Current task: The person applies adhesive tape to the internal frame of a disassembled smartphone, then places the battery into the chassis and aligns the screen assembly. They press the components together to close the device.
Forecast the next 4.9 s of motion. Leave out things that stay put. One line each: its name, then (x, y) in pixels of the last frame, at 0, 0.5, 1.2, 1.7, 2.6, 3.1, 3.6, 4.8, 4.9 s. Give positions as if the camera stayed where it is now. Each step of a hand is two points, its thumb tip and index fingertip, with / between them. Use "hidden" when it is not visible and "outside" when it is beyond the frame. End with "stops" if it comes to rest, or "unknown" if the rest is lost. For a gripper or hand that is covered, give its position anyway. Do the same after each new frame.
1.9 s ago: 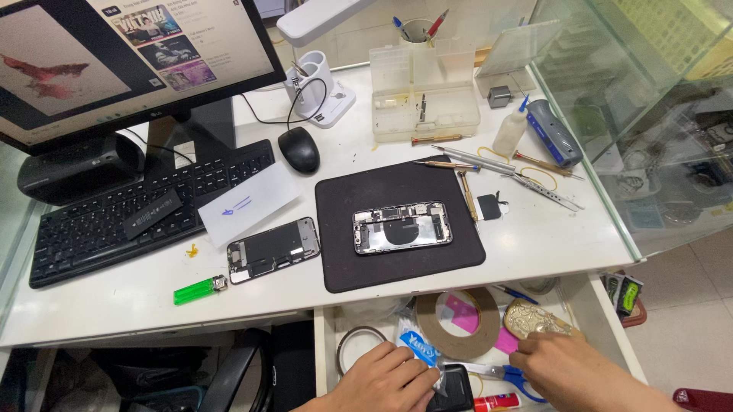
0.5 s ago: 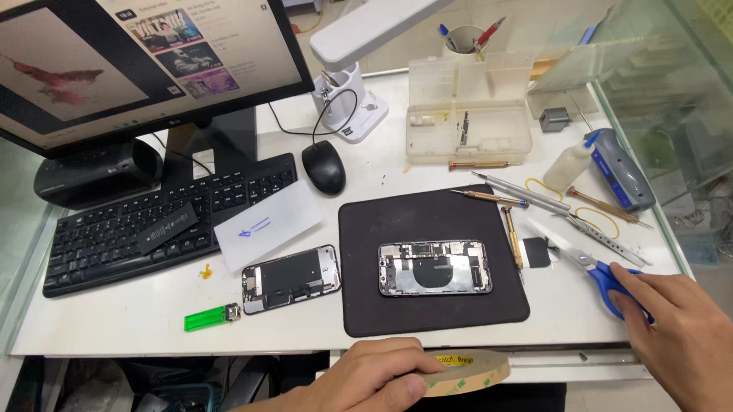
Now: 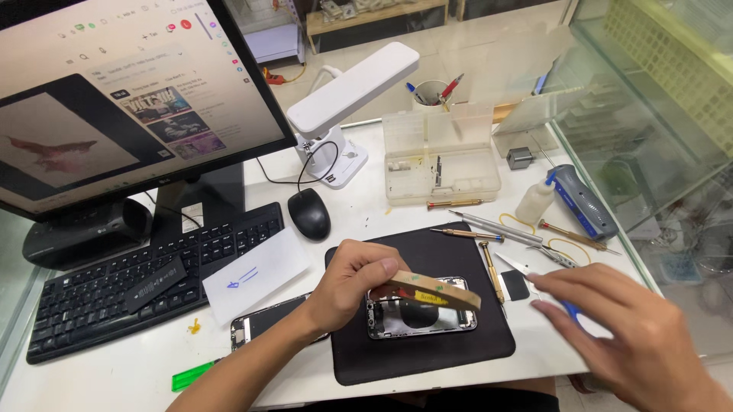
brown adhesive tape roll: (428, 292) (387, 278) (365, 233) (363, 228) (356, 225) (351, 220) stops
blue-handled scissors: (561, 298) (496, 294) stops
left hand: (393, 263)/(407, 291) (360, 224)/(369, 224) (379, 275)/(383, 229) (374, 262)/(379, 223) (376, 259)/(365, 214) (381, 259)/(359, 215) stops
right hand: (543, 310)/(539, 277) (410, 322)/(392, 270) (404, 278)/(379, 212) (383, 239)/(372, 222) (382, 237)/(377, 226) (395, 230)/(390, 214) (391, 233)/(382, 226) stops

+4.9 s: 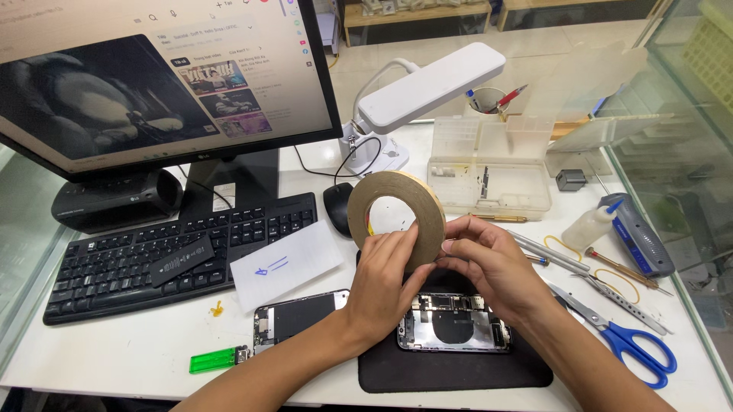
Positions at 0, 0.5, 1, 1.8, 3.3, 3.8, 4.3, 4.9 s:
brown adhesive tape roll: (396, 220) (396, 218) (397, 225) (407, 234) (409, 229) stops
blue-handled scissors: (608, 330) (608, 330) (608, 330) (608, 330) (608, 330) (608, 330) (611, 330) (551, 301)
left hand: (429, 269)/(417, 223) (428, 269)/(416, 223) (432, 270)/(421, 221) (434, 285)/(429, 235) (425, 267)/(423, 212) (423, 268)/(433, 228) (421, 269)/(429, 229) (423, 272)/(432, 235)
right hand: (449, 242)/(440, 235) (459, 248)/(447, 237) (447, 252)/(440, 229) (454, 263)/(451, 249) (435, 242)/(412, 222) (569, 265)/(571, 247) (635, 358)/(633, 326) (591, 327)/(562, 281)

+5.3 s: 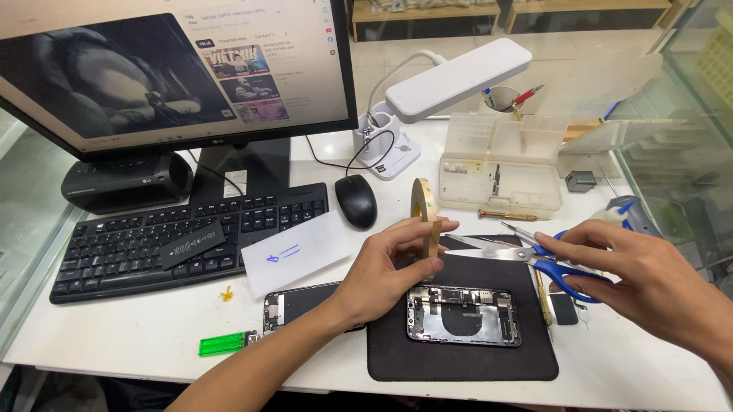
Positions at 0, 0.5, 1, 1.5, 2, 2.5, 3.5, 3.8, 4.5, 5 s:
brown adhesive tape roll: (425, 220) (426, 221) (426, 221) (432, 234) (437, 241) (433, 238) stops
blue-handled scissors: (538, 259) (529, 262) (523, 260) (529, 260) (610, 286) (637, 327) (633, 322) stops
short tan tape strip: hidden hidden hidden (430, 284) hidden hidden (514, 298) (498, 308) stops
left hand: (443, 267)/(458, 225) (441, 266)/(455, 225) (440, 256)/(456, 240) (447, 272)/(453, 232) (436, 284)/(451, 228) (455, 277)/(457, 225) (482, 331)/(494, 300) (476, 339)/(479, 326) (469, 346)/(489, 326) (473, 346)/(488, 330)
right hand: (564, 287)/(533, 236) (556, 290)/(522, 236) (546, 282)/(516, 238) (550, 278)/(525, 236) (626, 303)/(610, 267) (651, 353)/(642, 320) (525, 304)/(518, 295) (490, 299)/(497, 303) (486, 315)/(494, 311) (491, 318)/(485, 301)

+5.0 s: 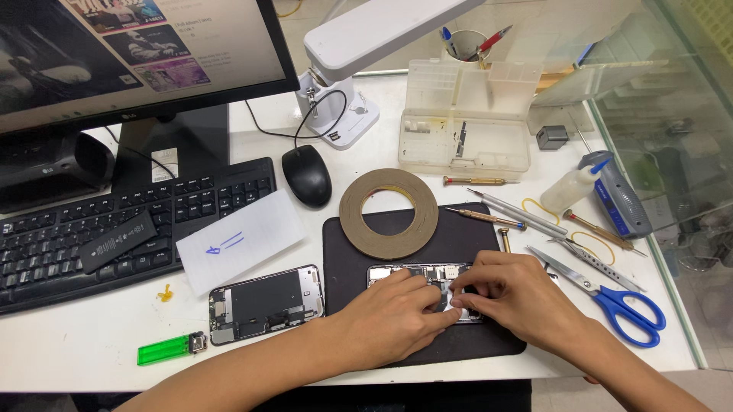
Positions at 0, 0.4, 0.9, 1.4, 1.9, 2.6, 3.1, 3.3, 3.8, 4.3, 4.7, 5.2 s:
brown adhesive tape roll: (388, 213) (388, 213) (388, 213) (393, 217) (403, 223) (396, 204) (385, 205) stops
blue-handled scissors: (601, 295) (601, 295) (601, 295) (601, 295) (601, 295) (601, 295) (601, 295) (604, 305) (643, 296) (510, 244) (497, 252) (498, 240)
left hand: (438, 334)/(454, 317) (436, 334)/(457, 317) (439, 341)/(449, 303) (364, 273)/(383, 241) (400, 259)/(406, 223) (414, 252)/(415, 196) (403, 241)/(411, 214) (402, 246)/(412, 213) (394, 250)/(401, 211) (398, 253)/(411, 215) stops
right hand: (457, 302)/(451, 284) (460, 295)/(460, 282) (469, 331)/(456, 298) (479, 269)/(463, 250) (429, 266)/(427, 230) (418, 227)/(412, 212) (600, 287)/(593, 268) (637, 329)/(629, 304) (653, 319)/(644, 275) (545, 277)/(510, 217) (536, 283)/(506, 220) (530, 271)/(504, 212)

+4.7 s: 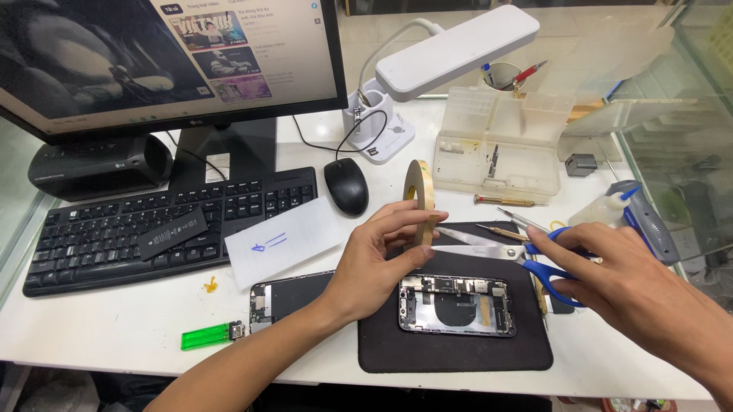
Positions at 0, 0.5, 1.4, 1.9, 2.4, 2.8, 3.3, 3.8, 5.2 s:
brown adhesive tape roll: (419, 206) (420, 206) (420, 210) (404, 222) (407, 220) stops
blue-handled scissors: (525, 256) (527, 244) (515, 246) (598, 270) (629, 318) (614, 308) stops
short tan tape strip: hidden hidden hidden hidden hidden (441, 304) (447, 341) hidden (430, 317)
left hand: (431, 253)/(444, 218) (432, 254)/(444, 218) (433, 254)/(446, 218) (418, 266)/(430, 196) (433, 256)/(437, 212) (433, 325)/(450, 305) (437, 368)/(452, 343) (424, 395)/(435, 379) (408, 332)/(414, 313)
right hand: (559, 291)/(531, 231) (553, 279)/(529, 223) (551, 271)/(510, 221) (624, 301)/(609, 255) (651, 350)/(639, 315) (591, 326)/(581, 297) (459, 345)/(448, 325) (463, 334)/(449, 322) (432, 313)/(423, 305)

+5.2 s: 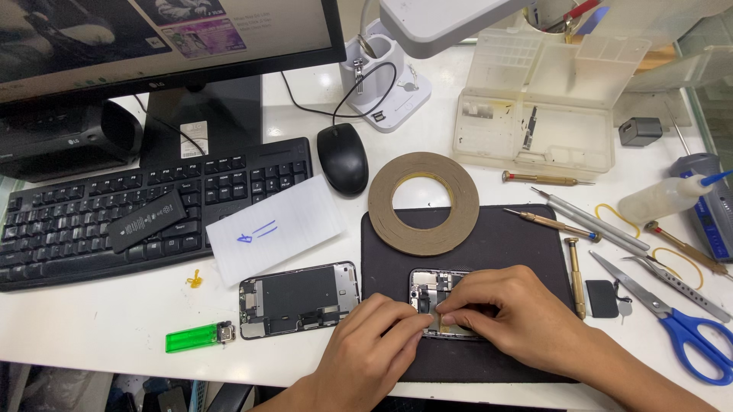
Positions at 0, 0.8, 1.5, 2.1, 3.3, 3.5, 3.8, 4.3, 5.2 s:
open smartphone chassis: (475, 304) (475, 304) (475, 304) (475, 304) (475, 304) (484, 308) (482, 309) (476, 317) (486, 316)
left hand: (419, 339)/(427, 318) (423, 340)/(427, 321) (421, 342)/(429, 319) (421, 341)/(428, 318) (426, 344)/(430, 320) (437, 351)/(430, 289) (448, 354)/(434, 276) (444, 360)/(433, 272) (451, 364)/(448, 280)
right hand: (448, 319)/(438, 307) (454, 329)/(447, 311) (452, 330)/(445, 302) (465, 352)/(446, 311) (518, 333)/(506, 305) (573, 340)/(559, 312) (622, 332)/(615, 306) (676, 322)/(677, 296) (669, 274)/(679, 260)

